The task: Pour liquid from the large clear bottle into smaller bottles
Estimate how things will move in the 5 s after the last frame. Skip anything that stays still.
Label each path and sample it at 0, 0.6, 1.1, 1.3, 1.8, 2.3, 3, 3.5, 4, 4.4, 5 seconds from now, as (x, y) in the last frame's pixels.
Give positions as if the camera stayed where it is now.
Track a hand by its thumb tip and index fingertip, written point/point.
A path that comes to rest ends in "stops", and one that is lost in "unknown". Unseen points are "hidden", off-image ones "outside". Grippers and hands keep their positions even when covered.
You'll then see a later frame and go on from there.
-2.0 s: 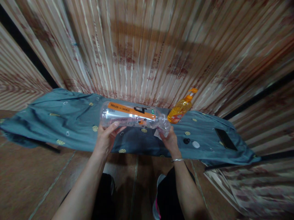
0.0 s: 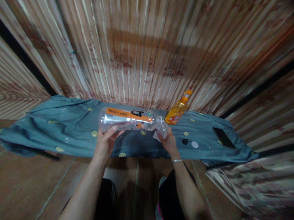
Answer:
large clear bottle with orange and silver label: (128, 120) (128, 120) (131, 118) (130, 117) (129, 119) (129, 119) (130, 118) (131, 119) (132, 116) (132, 114) (132, 113)
left hand: (120, 126)/(114, 122) (119, 126)/(115, 124) (120, 124)/(114, 122) (120, 123)/(114, 119) (119, 125)/(113, 123) (120, 125)/(114, 124) (122, 124)/(117, 123) (123, 124)/(118, 124) (124, 121)/(118, 123) (124, 119)/(119, 119) (126, 118)/(120, 118)

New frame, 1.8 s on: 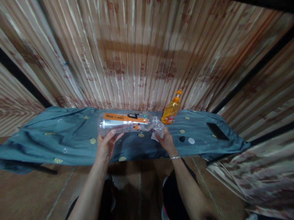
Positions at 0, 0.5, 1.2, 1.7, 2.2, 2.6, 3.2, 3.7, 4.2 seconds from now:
large clear bottle with orange and silver label: (125, 123) (125, 123) (126, 122) (127, 123) (128, 120) stops
left hand: (116, 130)/(111, 128) (117, 130)/(112, 129) (119, 129)/(114, 128) (120, 129)/(116, 128) (121, 125)/(115, 127) (120, 123)/(116, 124) (122, 123)/(117, 123) (122, 123)/(117, 119) (122, 123)/(116, 117)

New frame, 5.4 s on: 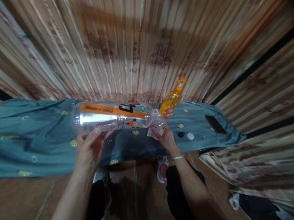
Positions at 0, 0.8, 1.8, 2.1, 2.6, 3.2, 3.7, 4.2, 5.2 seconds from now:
left hand: (105, 125)/(97, 117) (104, 126)/(98, 123) (107, 125)/(97, 117) (107, 125)/(98, 117) (107, 125)/(97, 114) (107, 125)/(98, 113) (107, 125)/(97, 113) (107, 124)/(95, 110) (106, 125)/(100, 117)

